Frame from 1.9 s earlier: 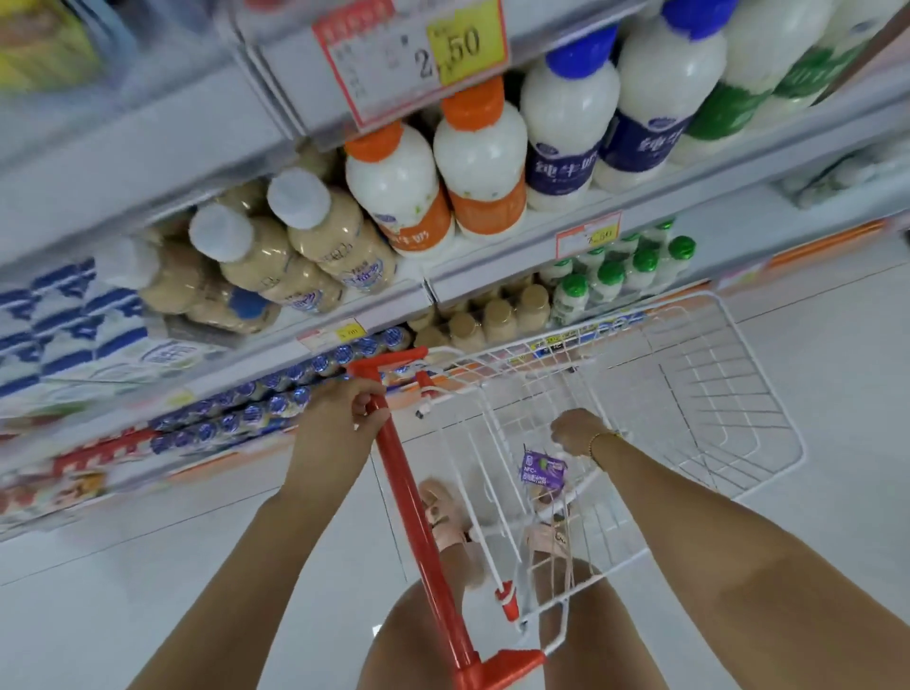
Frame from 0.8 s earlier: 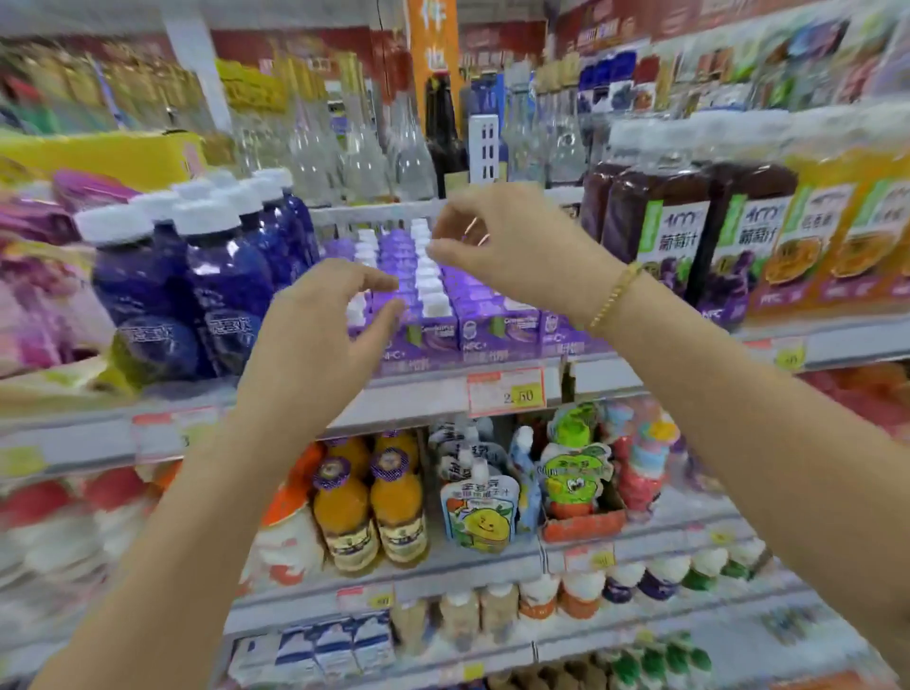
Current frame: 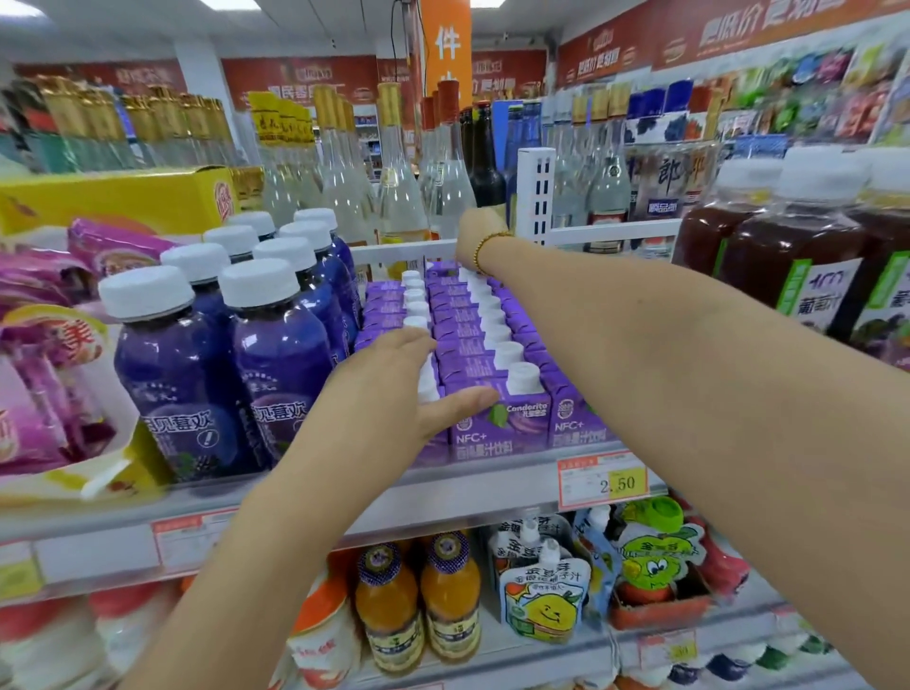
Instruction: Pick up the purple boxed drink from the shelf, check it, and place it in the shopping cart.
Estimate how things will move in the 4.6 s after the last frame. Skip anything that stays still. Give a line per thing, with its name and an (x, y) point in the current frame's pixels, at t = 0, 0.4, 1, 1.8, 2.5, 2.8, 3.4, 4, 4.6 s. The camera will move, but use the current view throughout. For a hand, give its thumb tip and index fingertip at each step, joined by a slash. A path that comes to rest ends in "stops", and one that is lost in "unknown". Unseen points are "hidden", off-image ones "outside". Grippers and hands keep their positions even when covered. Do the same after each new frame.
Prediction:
purple juice carton with white cap: hidden (463, 201) (753, 504) outside outside outside hidden hidden hidden
left hand: (499, 385)/(448, 313) (467, 311)/(436, 279) (788, 579)/(733, 525) outside outside outside (686, 645)/outside (489, 402)/(458, 350) (487, 405)/(447, 351)

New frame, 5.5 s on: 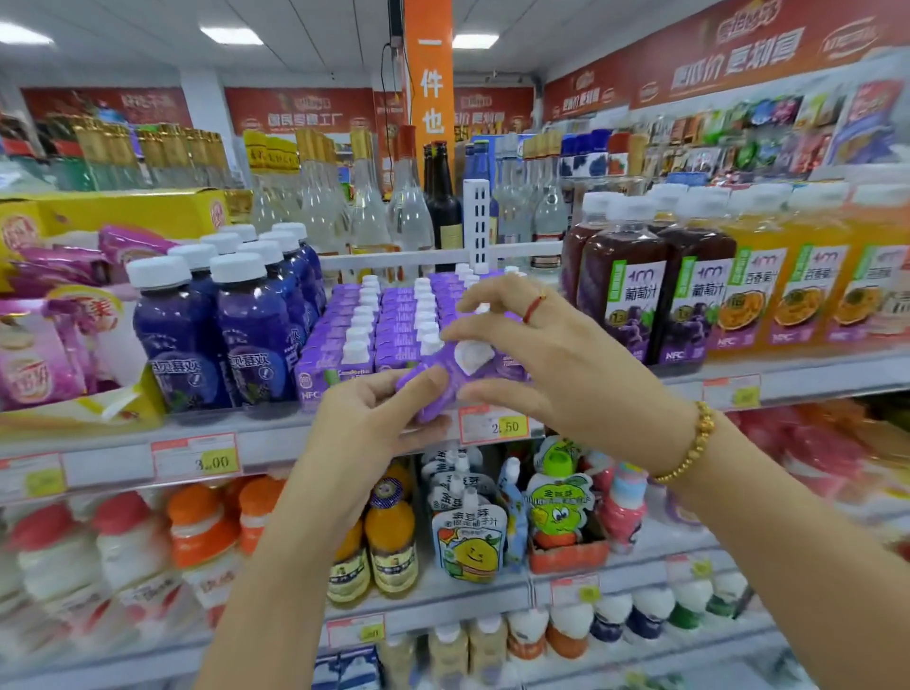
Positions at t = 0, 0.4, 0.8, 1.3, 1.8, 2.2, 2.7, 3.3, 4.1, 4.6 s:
purple juice carton with white cap: (452, 373) (480, 427) (476, 437) (460, 462) (448, 461) (430, 389) (416, 235) (397, 284) hidden hidden
purple juice carton with white cap: hidden hidden hidden hidden hidden hidden hidden hidden (408, 270) (423, 342)
left hand: (442, 373)/(456, 384) (449, 434)/(461, 459) (426, 431)/(440, 447) (454, 457)/(465, 471) (450, 484)/(444, 430) (426, 392)/(426, 377) (401, 359)/(374, 314) (402, 365)/(373, 305) (401, 366)/(368, 307) (394, 326)/(403, 351)
right hand: (461, 380)/(456, 343) (486, 434)/(486, 430) (485, 431)/(462, 458) (496, 455)/(466, 416) (479, 478)/(481, 427) (464, 413)/(445, 375) (419, 233)/(429, 213) (403, 276)/(404, 273) (408, 248)/(437, 249) (436, 301)/(445, 289)

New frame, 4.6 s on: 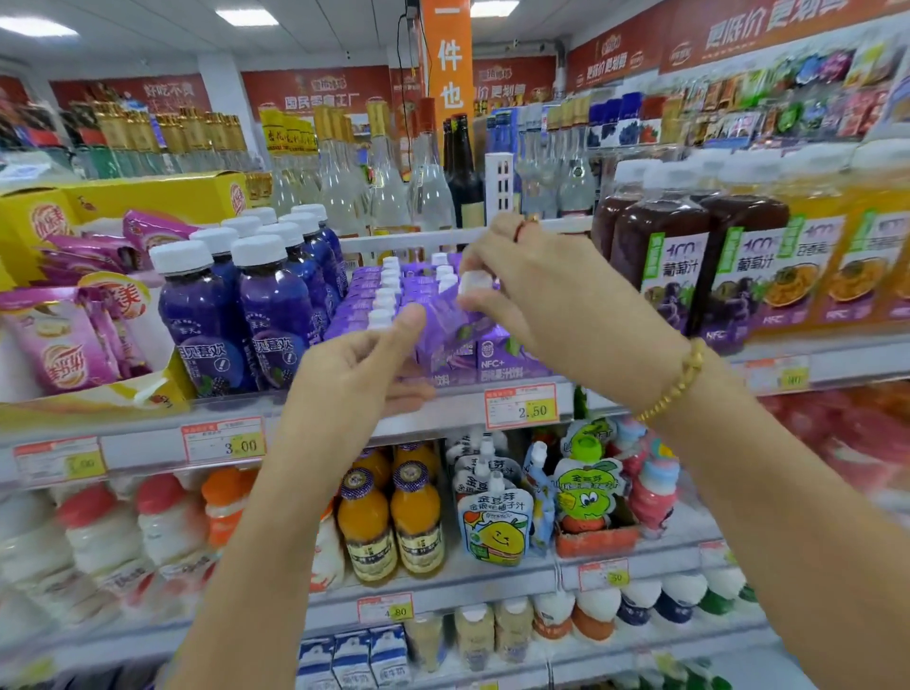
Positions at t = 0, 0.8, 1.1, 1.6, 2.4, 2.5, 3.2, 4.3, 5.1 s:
purple juice carton with white cap: (449, 323) (469, 461) (446, 468) (434, 474) (417, 312) (421, 253) (418, 253) hidden (422, 280)
purple juice carton with white cap: hidden hidden hidden hidden hidden hidden hidden (426, 242) (506, 455)
left hand: (419, 306)/(428, 333) (425, 460)/(440, 491) (401, 455)/(422, 479) (414, 486)/(433, 478) (367, 276)/(385, 316) (395, 296)/(375, 294) (407, 353)/(385, 312) (407, 350)/(385, 309) (499, 458)/(498, 440)
right hand: (462, 280)/(471, 268) (486, 435)/(486, 459) (448, 447)/(446, 486) (467, 470)/(437, 435) (438, 333)/(434, 282) (437, 270)/(441, 226) (427, 253)/(424, 237) (424, 206)/(460, 213) (531, 463)/(528, 419)

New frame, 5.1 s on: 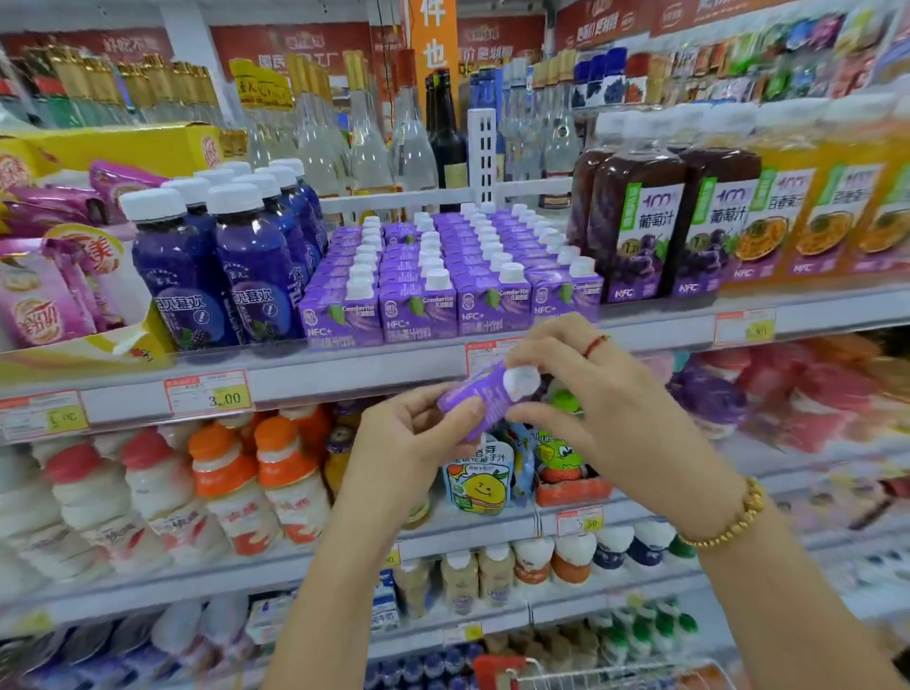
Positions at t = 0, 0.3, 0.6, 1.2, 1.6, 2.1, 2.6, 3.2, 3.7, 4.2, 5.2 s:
purple juice carton with white cap: (485, 397) (525, 438) (510, 462) (503, 456) (498, 442) (455, 326) (417, 191) (405, 234) hidden hidden (401, 247)
purple juice carton with white cap: hidden hidden hidden hidden hidden hidden hidden hidden (404, 246) (443, 234) (487, 441)
left hand: (478, 400)/(478, 385) (483, 451)/(502, 440) (467, 452)/(486, 451) (469, 434)/(498, 486) (491, 473)/(480, 423) (419, 294)/(444, 331) (389, 312)/(369, 259) (387, 312)/(369, 260) (387, 308)/(369, 258) (393, 284)/(391, 275) (457, 436)/(469, 458)
right hand: (508, 402)/(506, 363) (547, 446)/(541, 411) (535, 464)/(513, 470) (528, 471)/(519, 436) (524, 461)/(540, 437) (493, 326)/(477, 290) (425, 198)/(433, 162) (420, 226)/(417, 224) (409, 230)/(444, 230) (458, 192)/(473, 203) (506, 448)/(484, 441)

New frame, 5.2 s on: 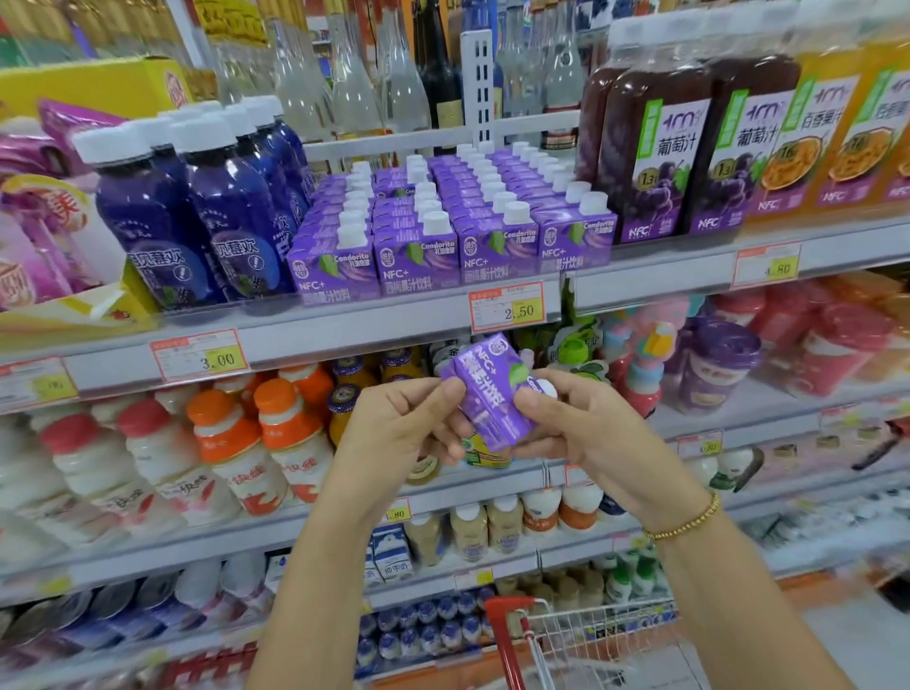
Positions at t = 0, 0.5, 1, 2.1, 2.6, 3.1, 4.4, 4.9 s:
purple juice carton with white cap: (496, 391) (487, 421) (474, 387) (404, 165) (398, 178) stops
left hand: (465, 388)/(478, 409) (476, 400)/(498, 432) (484, 417)/(469, 362) (371, 257)/(349, 202) (373, 255)/(348, 198) stops
right hand: (517, 398)/(493, 392) (517, 424)/(484, 385) (510, 405)/(511, 349) (400, 154)/(402, 133) (403, 171)/(406, 168) (399, 169)/(412, 170) (382, 173)/(379, 171) (413, 177)/(439, 182)

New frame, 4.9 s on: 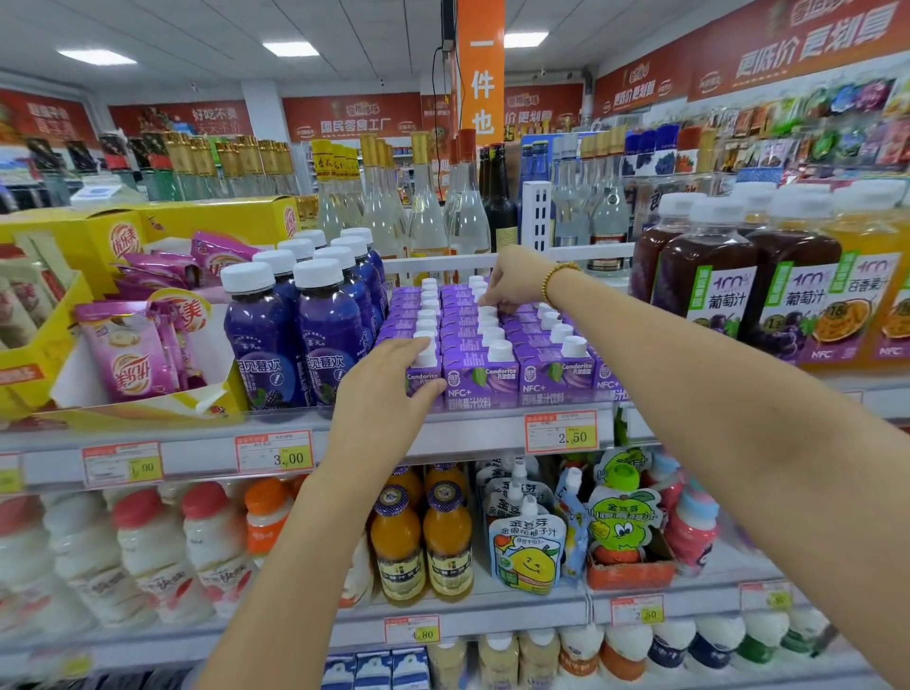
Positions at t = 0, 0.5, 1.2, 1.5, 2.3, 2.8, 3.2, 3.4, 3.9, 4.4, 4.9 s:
purple juice carton with white cap: (464, 307) (485, 278) (594, 467) (589, 504) (556, 524) (537, 445) (483, 287) (473, 269) (465, 304) (462, 307) hidden
purple juice carton with white cap: hidden hidden hidden hidden hidden hidden hidden hidden (465, 321) (465, 321) (471, 299)
left hand: (442, 371)/(421, 321) (450, 349)/(429, 314) (572, 454)/(588, 465) (560, 491)/(577, 496) (552, 531)/(561, 539) (528, 454)/(528, 444) (449, 329)/(439, 331) (455, 386)/(427, 337) (449, 384)/(425, 331) stops
right hand: (478, 300)/(500, 305) (501, 241)/(504, 243) (596, 484)/(595, 444) (607, 508)/(581, 504) (594, 525)/(563, 488) (568, 470)/(544, 431) (508, 291)/(507, 253) (478, 271)/(479, 239) (472, 299)/(468, 284) (476, 308)/(482, 298) (478, 273)/(485, 275)

